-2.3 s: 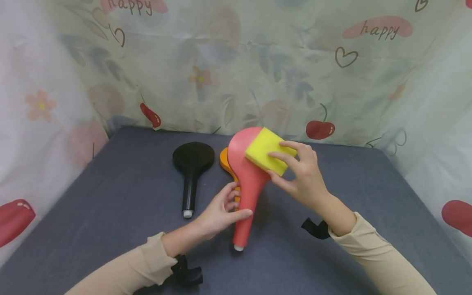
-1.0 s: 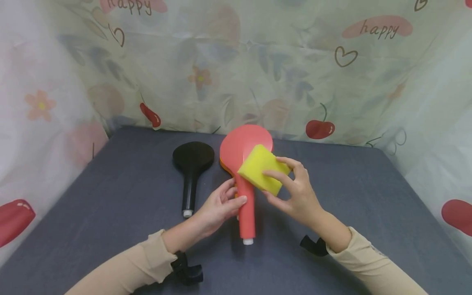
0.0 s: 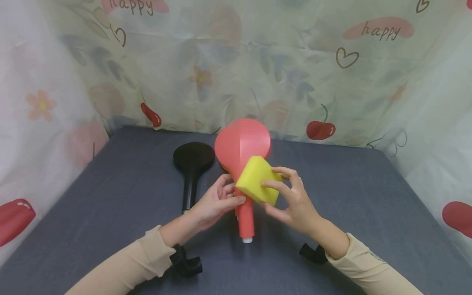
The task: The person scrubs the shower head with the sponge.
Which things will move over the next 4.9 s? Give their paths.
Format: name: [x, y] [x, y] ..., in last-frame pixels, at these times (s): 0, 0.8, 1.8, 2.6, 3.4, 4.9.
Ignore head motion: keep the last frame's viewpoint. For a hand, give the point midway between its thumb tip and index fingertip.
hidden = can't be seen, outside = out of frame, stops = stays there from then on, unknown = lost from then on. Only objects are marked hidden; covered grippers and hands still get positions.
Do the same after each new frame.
pink shower head: [243, 166] [240, 165] [238, 166] [244, 169] [245, 179] [252, 186]
yellow sponge: [259, 181] [257, 187] [258, 186] [276, 166] [271, 170] [260, 148]
left hand: [244, 185] [240, 180] [233, 166] [236, 167] [248, 175] [250, 187]
right hand: [262, 193] [263, 199] [263, 199] [277, 179] [270, 180] [262, 156]

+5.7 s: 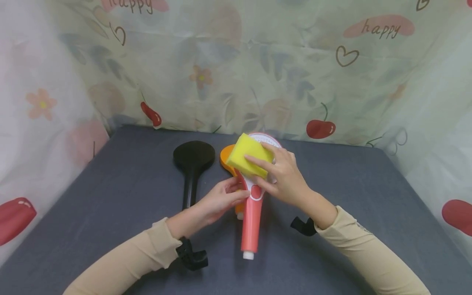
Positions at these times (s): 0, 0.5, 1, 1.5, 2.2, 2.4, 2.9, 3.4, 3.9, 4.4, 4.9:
pink shower head: [255, 185] [255, 185] [253, 181] [250, 178] [248, 176] [249, 176] [246, 173] [247, 173] [245, 165] [244, 167] [241, 165]
yellow sponge: [250, 157] [252, 156] [269, 144] [271, 154] [278, 157] [282, 157] [270, 174] [271, 172] [260, 184] [251, 203] [250, 213]
left hand: [250, 184] [249, 183] [248, 183] [244, 180] [242, 179] [242, 177] [238, 171] [238, 165] [237, 162] [234, 161] [231, 160]
right hand: [251, 167] [252, 168] [266, 156] [270, 165] [277, 168] [279, 167] [269, 185] [270, 183] [260, 196] [254, 212] [253, 223]

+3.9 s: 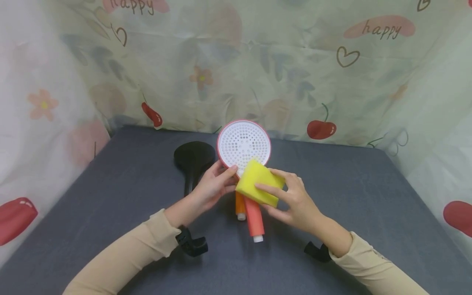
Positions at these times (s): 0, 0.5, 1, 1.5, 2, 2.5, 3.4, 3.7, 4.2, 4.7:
pink shower head: [245, 165] [244, 167] [241, 165] [239, 165] [236, 163] [237, 164] [238, 167] [236, 165] [238, 165] [242, 167]
yellow sponge: [260, 184] [251, 203] [249, 213] [258, 186] [253, 207] [259, 185] [253, 197] [251, 205] [248, 219] [254, 199]
left hand: [237, 162] [234, 161] [231, 160] [230, 162] [226, 157] [227, 159] [241, 168] [241, 166] stops
right hand: [260, 196] [253, 212] [253, 223] [260, 199] [257, 217] [260, 197] [256, 207] [254, 215] [253, 230] [257, 209]

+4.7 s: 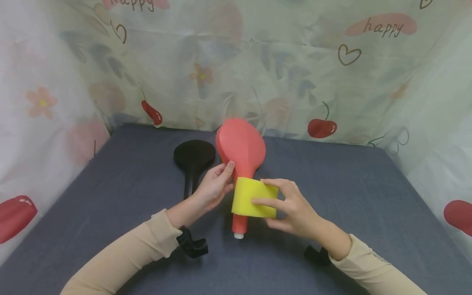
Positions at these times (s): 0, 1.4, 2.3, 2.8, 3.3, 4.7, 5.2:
pink shower head: [243, 166] [241, 160] [237, 159] [236, 158] [237, 159] [231, 152] [225, 148]
yellow sponge: [255, 197] [253, 187] [255, 189] [259, 183] [259, 178] [265, 190] [269, 190]
left hand: [238, 164] [234, 160] [228, 156] [227, 155] [229, 155] [222, 147] [217, 143]
right hand: [258, 208] [256, 198] [259, 199] [262, 191] [262, 183] [264, 182] [269, 180]

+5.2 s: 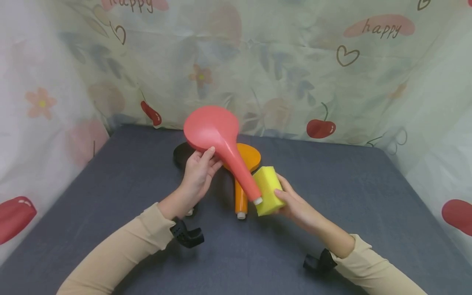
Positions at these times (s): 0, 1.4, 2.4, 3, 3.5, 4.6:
pink shower head: [224, 148] [218, 148] [218, 147] [216, 144] [216, 144] [266, 175]
yellow sponge: [268, 191] [261, 194] [261, 199] [267, 193] [278, 180] [309, 161]
left hand: [217, 144] [211, 144] [209, 141] [207, 140] [208, 143] [258, 166]
right hand: [269, 181] [258, 204] [262, 189] [268, 184] [281, 175] [311, 158]

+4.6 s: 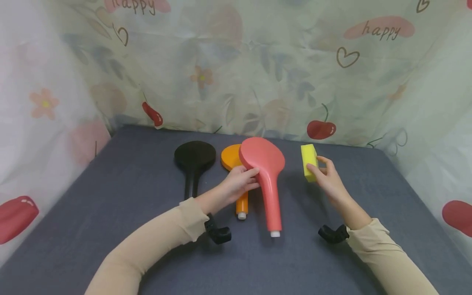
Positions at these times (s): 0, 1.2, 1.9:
pink shower head: [267, 175] [293, 179] [289, 179]
yellow sponge: [310, 161] [327, 161] [327, 163]
left hand: [259, 167] [285, 171] [279, 173]
right hand: [311, 159] [327, 161] [327, 162]

